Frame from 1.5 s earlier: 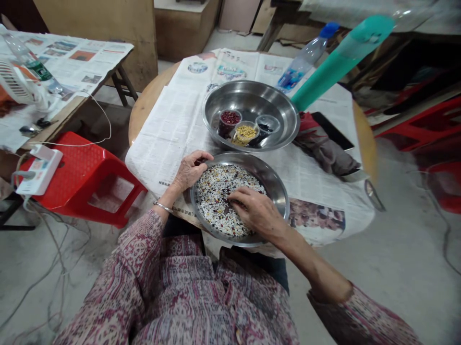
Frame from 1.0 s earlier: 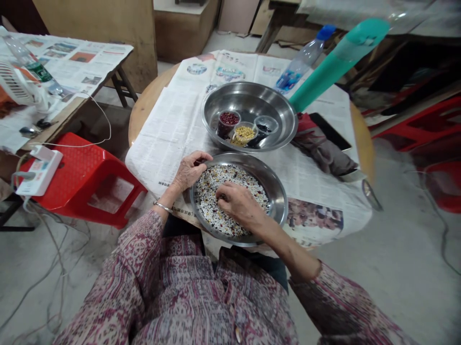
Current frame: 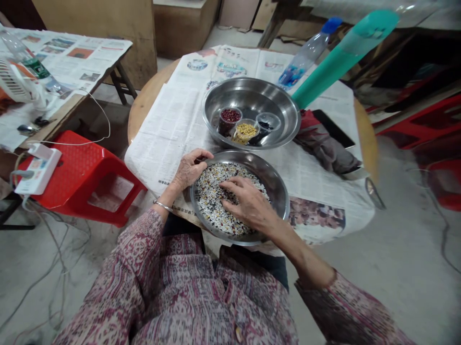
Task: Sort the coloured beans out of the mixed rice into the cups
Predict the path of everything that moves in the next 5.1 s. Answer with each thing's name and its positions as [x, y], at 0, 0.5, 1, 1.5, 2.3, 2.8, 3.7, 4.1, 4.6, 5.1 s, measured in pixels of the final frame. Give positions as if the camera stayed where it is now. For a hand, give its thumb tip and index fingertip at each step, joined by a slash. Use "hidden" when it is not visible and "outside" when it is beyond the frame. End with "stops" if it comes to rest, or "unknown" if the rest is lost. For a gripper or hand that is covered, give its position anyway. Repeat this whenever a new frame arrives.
right hand: [225, 198]/[218, 188] [241, 212]/[236, 217] [246, 203]/[236, 196] [240, 200]/[235, 204] [240, 199]/[231, 192] [226, 194]/[218, 190] [229, 195]/[222, 198] [234, 196]/[226, 193] [219, 190]/[213, 188] [224, 201]/[218, 204]

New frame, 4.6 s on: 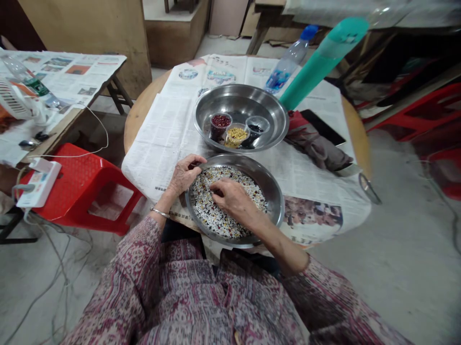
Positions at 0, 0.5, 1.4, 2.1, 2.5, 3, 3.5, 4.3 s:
right hand: [215, 194]/[209, 192] [220, 204]/[214, 208] [215, 199]/[209, 199] [230, 225]/[229, 232] [225, 211]/[218, 206] [214, 205]/[210, 207] [225, 228]/[219, 234] [226, 206]/[220, 210]

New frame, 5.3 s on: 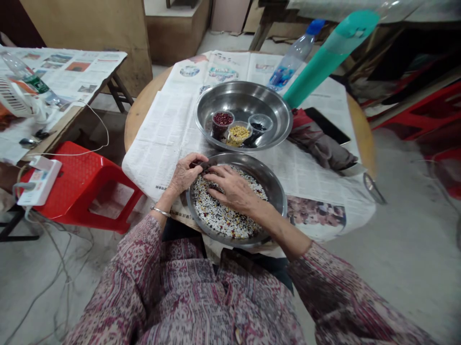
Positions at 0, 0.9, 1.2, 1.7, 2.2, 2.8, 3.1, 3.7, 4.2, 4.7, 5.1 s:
right hand: [210, 188]/[203, 179] [231, 180]/[226, 175] [220, 193]/[215, 192] [250, 216]/[253, 226] [231, 210]/[220, 208] [248, 189]/[243, 185] [235, 193]/[229, 189] [236, 194]/[230, 193] [237, 187]/[230, 182] [218, 184]/[210, 181] [206, 183]/[201, 178]

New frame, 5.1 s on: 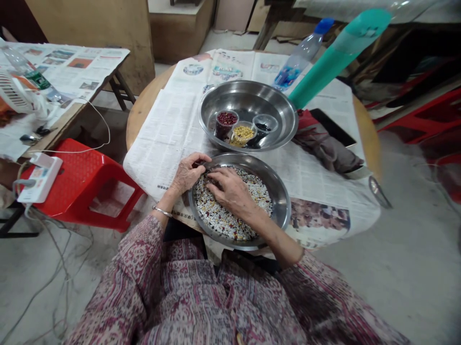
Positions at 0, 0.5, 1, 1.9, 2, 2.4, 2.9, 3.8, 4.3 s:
right hand: [208, 184]/[203, 178] [207, 201]/[204, 200] [208, 201]/[202, 200] [214, 217]/[208, 220] [220, 217]/[214, 221] [209, 205]/[201, 202] [202, 202]/[201, 206] [211, 211]/[210, 213] [212, 198]/[208, 202]

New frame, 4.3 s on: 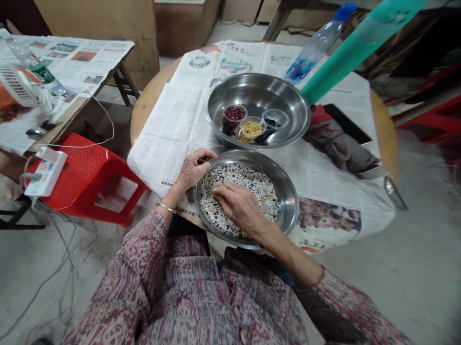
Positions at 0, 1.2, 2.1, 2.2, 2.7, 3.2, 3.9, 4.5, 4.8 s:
right hand: [217, 195]/[212, 198] [216, 197]/[217, 204] [217, 202]/[213, 205] [223, 193]/[220, 198] [211, 204]/[208, 207] [215, 207]/[211, 201] [206, 196]/[204, 193] [211, 186]/[206, 176] [208, 202]/[204, 204]

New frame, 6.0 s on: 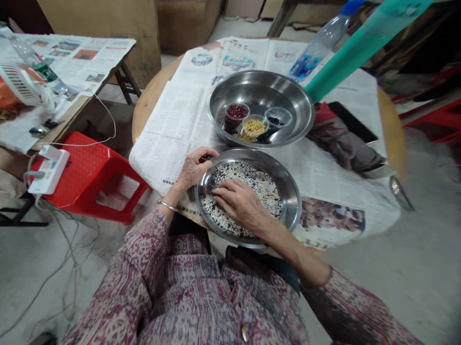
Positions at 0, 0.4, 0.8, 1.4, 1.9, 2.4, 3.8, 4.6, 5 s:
right hand: [215, 197]/[211, 197] [218, 194]/[215, 198] [215, 196]/[213, 200] [228, 190]/[226, 193] [243, 185]/[239, 177] [248, 182]/[240, 180] [237, 192]/[234, 189] [218, 205]/[218, 209] [218, 204]/[216, 208]

